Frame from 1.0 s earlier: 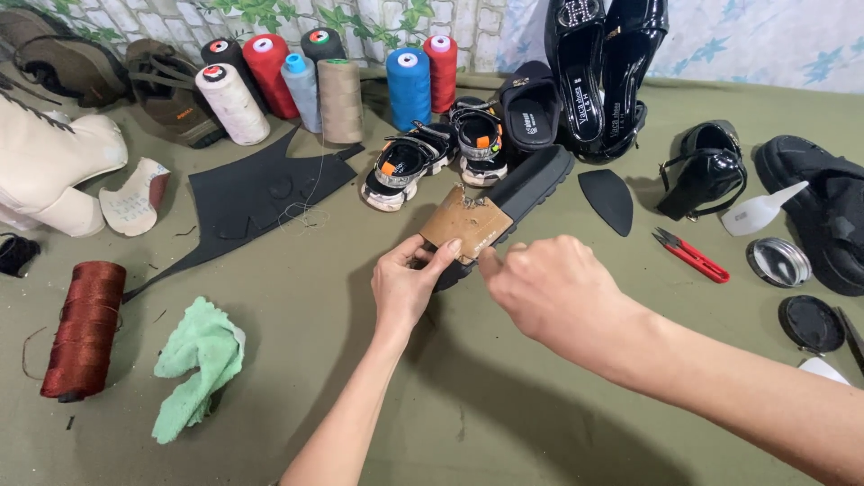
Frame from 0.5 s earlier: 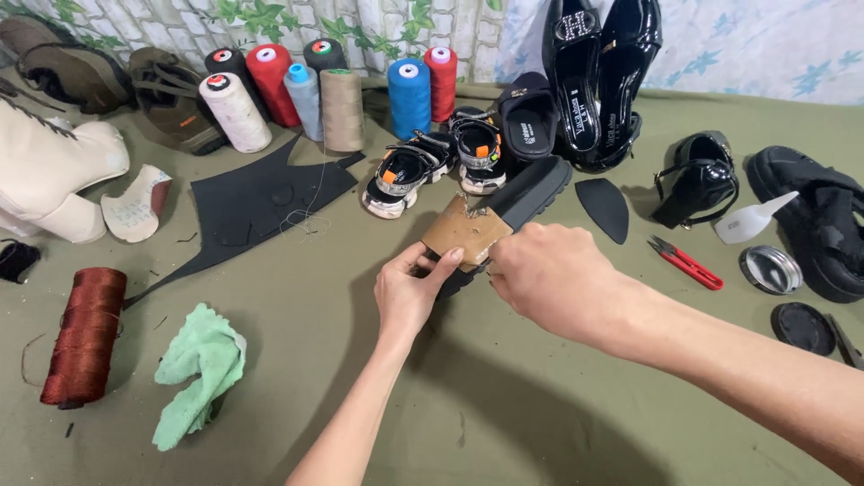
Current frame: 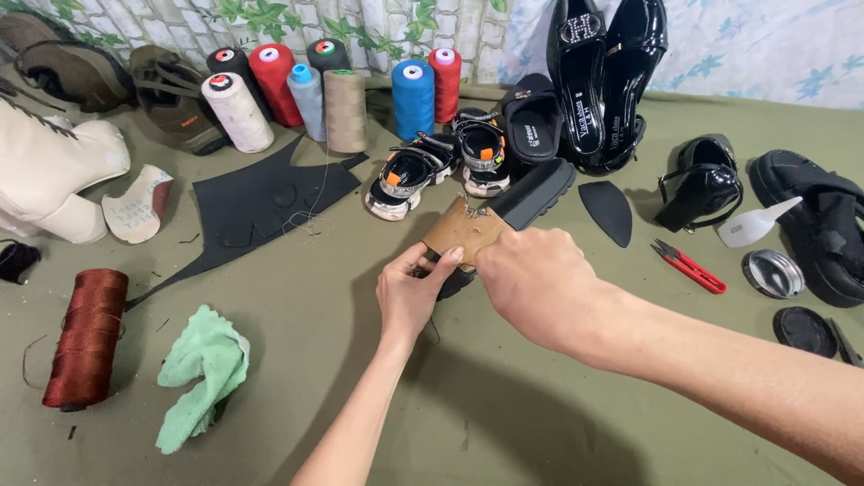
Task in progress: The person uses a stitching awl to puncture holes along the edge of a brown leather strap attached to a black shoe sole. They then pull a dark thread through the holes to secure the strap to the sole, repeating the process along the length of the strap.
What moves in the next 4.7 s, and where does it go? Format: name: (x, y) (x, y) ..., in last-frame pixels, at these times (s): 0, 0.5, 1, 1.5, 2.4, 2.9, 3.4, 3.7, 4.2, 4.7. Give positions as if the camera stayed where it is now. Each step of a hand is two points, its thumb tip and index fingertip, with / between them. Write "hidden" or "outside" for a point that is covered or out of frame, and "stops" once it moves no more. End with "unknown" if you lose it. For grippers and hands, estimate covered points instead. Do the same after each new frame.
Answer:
left hand: (455, 256)/(437, 245) (454, 256)/(437, 245) (441, 248)/(429, 246) (450, 251)/(439, 249) (449, 248)/(437, 246) (455, 249)/(440, 248) (459, 251)/(448, 271) (473, 260)/(459, 270) (464, 254)/(452, 261) (460, 252)/(450, 259)
right hand: (507, 266)/(524, 289) (502, 257)/(520, 281) (493, 255)/(508, 277) (503, 257)/(516, 278) (498, 260)/(508, 274) (502, 268)/(510, 269) (505, 290)/(513, 294) (526, 292)/(525, 287) (520, 282)/(514, 269) (509, 284)/(513, 276)

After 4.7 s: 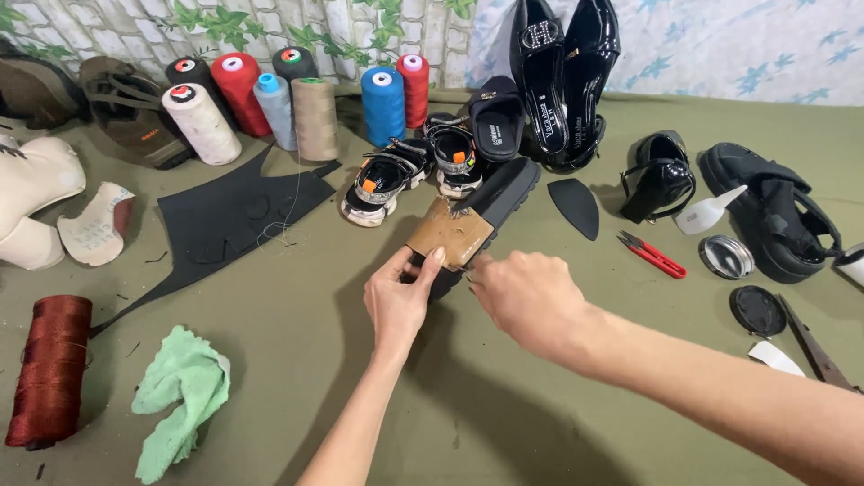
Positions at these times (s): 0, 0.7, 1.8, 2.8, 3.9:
black slide sandal with brown leather strap: (470, 225) (478, 254) (481, 258) stops
stitching awl with wooden handle: (471, 270) (516, 322) (531, 330) (526, 327) (533, 323)
left hand: (439, 253)/(429, 261) (427, 276)/(446, 274) (452, 297)/(459, 290) (442, 286)/(438, 285) (448, 275)/(453, 283)
right hand: (488, 281)/(491, 273) (513, 333)/(509, 335) (536, 319)/(506, 336) (529, 314)/(506, 332) (535, 311)/(512, 334)

